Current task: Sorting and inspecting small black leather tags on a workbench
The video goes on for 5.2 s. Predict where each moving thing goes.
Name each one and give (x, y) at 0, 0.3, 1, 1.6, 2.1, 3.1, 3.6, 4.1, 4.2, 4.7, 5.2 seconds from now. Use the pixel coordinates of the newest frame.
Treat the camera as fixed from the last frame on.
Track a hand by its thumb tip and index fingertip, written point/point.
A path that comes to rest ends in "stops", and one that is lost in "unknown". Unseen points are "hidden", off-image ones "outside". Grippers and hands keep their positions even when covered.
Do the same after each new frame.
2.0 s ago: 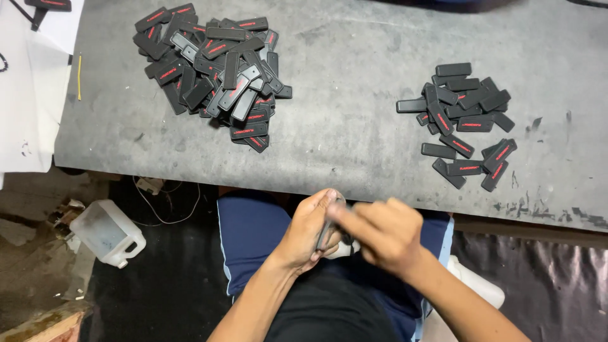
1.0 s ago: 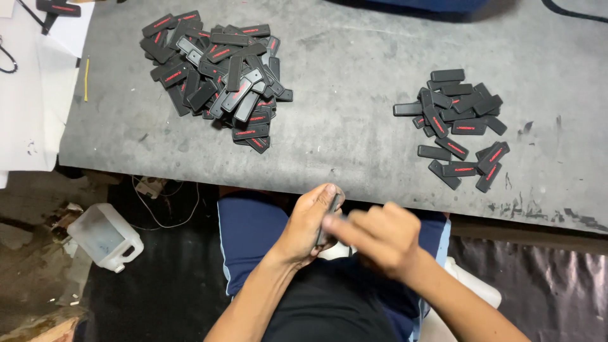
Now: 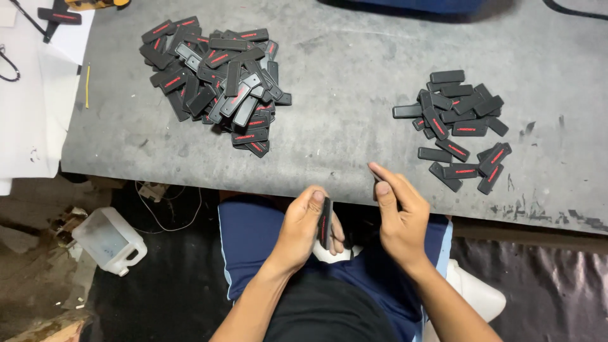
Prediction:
black leather tag with red logo: (326, 222) (326, 203) (338, 220) (329, 204) (334, 213) (340, 225) (334, 214) (316, 208) (316, 209) (323, 218) (321, 237)
small piece of sandpaper: (376, 176) (354, 200) (344, 208) (342, 211) (342, 211) (347, 206) (376, 210) (318, 241) (314, 241) (316, 247) (333, 220)
left hand: (319, 189)/(333, 207) (327, 197)/(331, 200) (345, 218)/(343, 233) (328, 202)/(333, 208) (337, 210)/(344, 212) (339, 218)/(348, 230) (343, 217)/(339, 204) (306, 184)/(319, 205) (307, 185)/(321, 204) (321, 190)/(329, 215) (327, 196)/(332, 221)
right hand: (383, 182)/(371, 164) (360, 211)/(352, 192) (356, 219)/(344, 199) (354, 223)/(343, 201) (356, 223)/(344, 202) (359, 208)/(344, 197) (357, 214)/(372, 180) (335, 250)/(317, 230) (331, 245)/(314, 230) (331, 256)/(317, 238) (348, 231)/(332, 209)

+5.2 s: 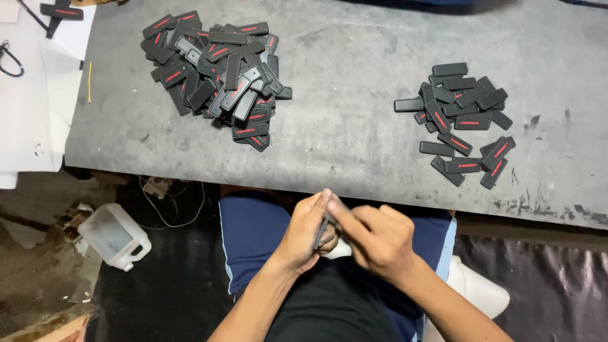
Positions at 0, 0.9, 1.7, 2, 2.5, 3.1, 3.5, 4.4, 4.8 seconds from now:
black leather tag with red logo: (321, 231) (328, 224) (326, 231) (323, 237) (324, 236) (329, 222) (322, 242) (336, 218) (338, 216)
small piece of sandpaper: (333, 213) (318, 255) (336, 231) (342, 209) (341, 208) (320, 245) (340, 217) (349, 216) (351, 214)
left hand: (327, 190)/(333, 215) (334, 194)/(336, 222) (334, 195)/(339, 220) (333, 195)/(340, 220) (334, 195)/(341, 219) (333, 193)/(335, 221) (333, 199)/(337, 224) (345, 217)/(348, 216) (348, 215)/(353, 213)
right hand: (348, 224)/(332, 203) (335, 266)/(314, 252) (358, 259)/(332, 226) (357, 219)/(345, 202) (357, 224)/(343, 202) (340, 271)/(316, 242) (362, 233)/(337, 214) (362, 227)/(351, 207) (363, 226)/(351, 205)

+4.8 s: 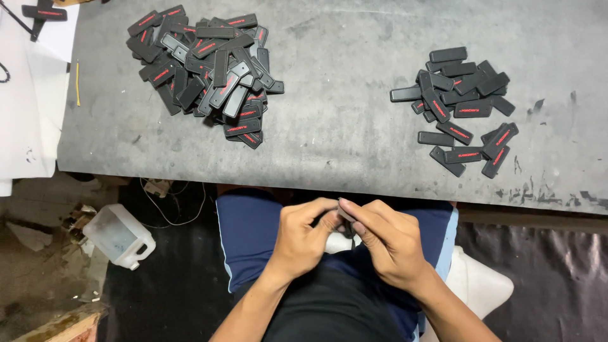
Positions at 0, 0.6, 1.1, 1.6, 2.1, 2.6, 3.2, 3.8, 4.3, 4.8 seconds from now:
black leather tag with red logo: (333, 213) (331, 213) (330, 213) (318, 207) (332, 225) (327, 215) (316, 203) (318, 205) (319, 186) (277, 154)
small piece of sandpaper: (345, 211) (343, 215) (340, 215) (346, 218) (377, 208) (377, 217) (347, 213) (341, 196) (339, 187) (306, 155)
left hand: (342, 212)/(348, 210) (335, 211)/(339, 213) (336, 213)/(342, 214) (317, 207)/(324, 216) (342, 227)/(346, 232) (331, 215)/(318, 204) (328, 209)/(326, 206) (323, 209)/(320, 207) (334, 204)/(329, 184) (225, 160)/(234, 165)
right hand: (358, 223)/(345, 202) (356, 227)/(343, 206) (353, 227)/(340, 206) (358, 232)/(349, 212) (367, 220)/(363, 184) (355, 225)/(375, 191) (354, 229)/(348, 209) (346, 211)/(332, 175) (331, 199)/(342, 167) (290, 162)/(303, 134)

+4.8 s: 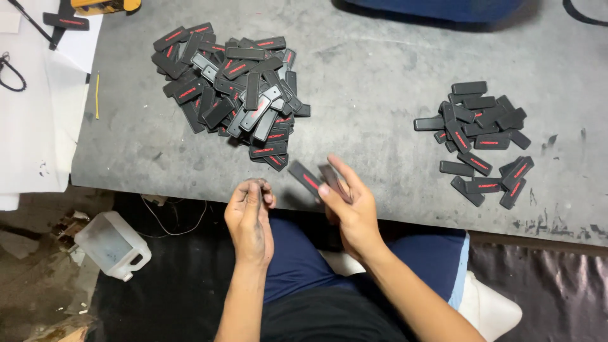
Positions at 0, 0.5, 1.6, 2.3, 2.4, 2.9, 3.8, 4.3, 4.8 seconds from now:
black leather tag with red logo: (308, 180) (256, 103) stops
small piece of sandpaper: (334, 181) (341, 158) (490, 141) (482, 140) (482, 138) (482, 138) (430, 162) (429, 163) (388, 233)
black leather tag with red logo: hidden hidden hidden hidden hidden hidden (415, 147) (405, 146) (357, 216)
left hand: (254, 183)/(262, 187) (292, 185)/(302, 190) (339, 202)/(347, 208) (342, 205)/(349, 210) (343, 205)/(350, 211) (342, 206)/(350, 210) (340, 204)/(347, 210) (341, 198)/(351, 203) (353, 193)/(355, 207)
right hand: (321, 188)/(331, 158) (329, 161)/(348, 132) (488, 153)/(494, 112) (482, 156)/(479, 109) (484, 155)/(480, 109) (485, 157)/(477, 117) (411, 165)/(432, 140) (408, 166)/(427, 142) (385, 242)/(384, 211)

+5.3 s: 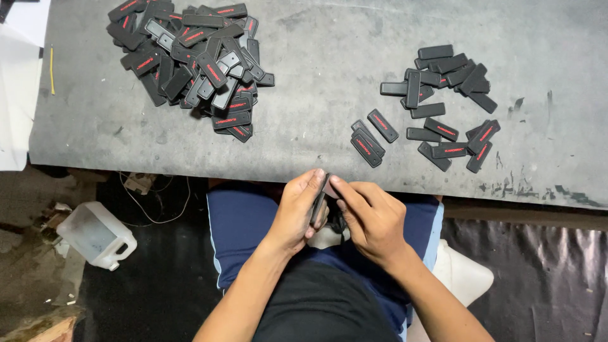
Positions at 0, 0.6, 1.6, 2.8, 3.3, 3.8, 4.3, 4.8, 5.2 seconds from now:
small piece of sandpaper: (332, 188) (316, 218) (319, 208) (316, 221) (315, 229) (316, 228) (323, 213) (338, 197) (318, 234)
black leather tag with red logo: (319, 199) (319, 194) (321, 200) (320, 200) (325, 203) (323, 207) (318, 214) (318, 224) (322, 210)
left hand: (320, 172)/(334, 188) (319, 172)/(329, 189) (327, 174)/(332, 195) (326, 175)/(331, 196) (328, 177)/(326, 201) (327, 179)/(325, 202) (325, 181)/(333, 201) (324, 186)/(334, 209) (325, 182)/(333, 206)
right hand: (339, 198)/(332, 180) (328, 227)/(316, 213) (336, 220)/(317, 205) (342, 242)/(311, 217) (335, 248)/(312, 222) (337, 248)/(314, 221) (346, 238)/(317, 208) (348, 214)/(336, 193) (326, 238)/(312, 232)

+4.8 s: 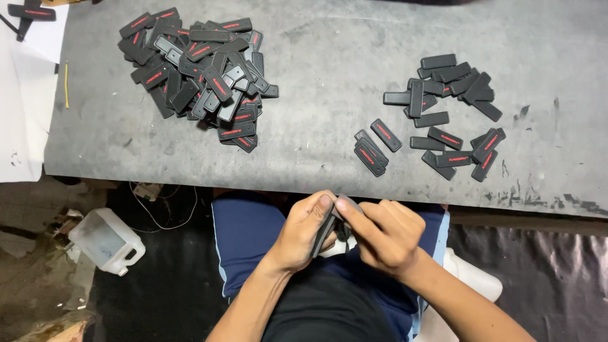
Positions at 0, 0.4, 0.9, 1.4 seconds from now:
small piece of sandpaper: (341, 208) (321, 245) (355, 178) (368, 205)
black leather tag with red logo: (322, 235) (326, 221) (326, 229) (337, 211)
left hand: (328, 197)/(337, 220) (329, 193)/(336, 216) (330, 192)/(336, 220) (340, 212)/(339, 210)
right hand: (350, 225)/(339, 205) (329, 249)/(315, 243) (363, 187)/(353, 171) (378, 220)/(367, 197)

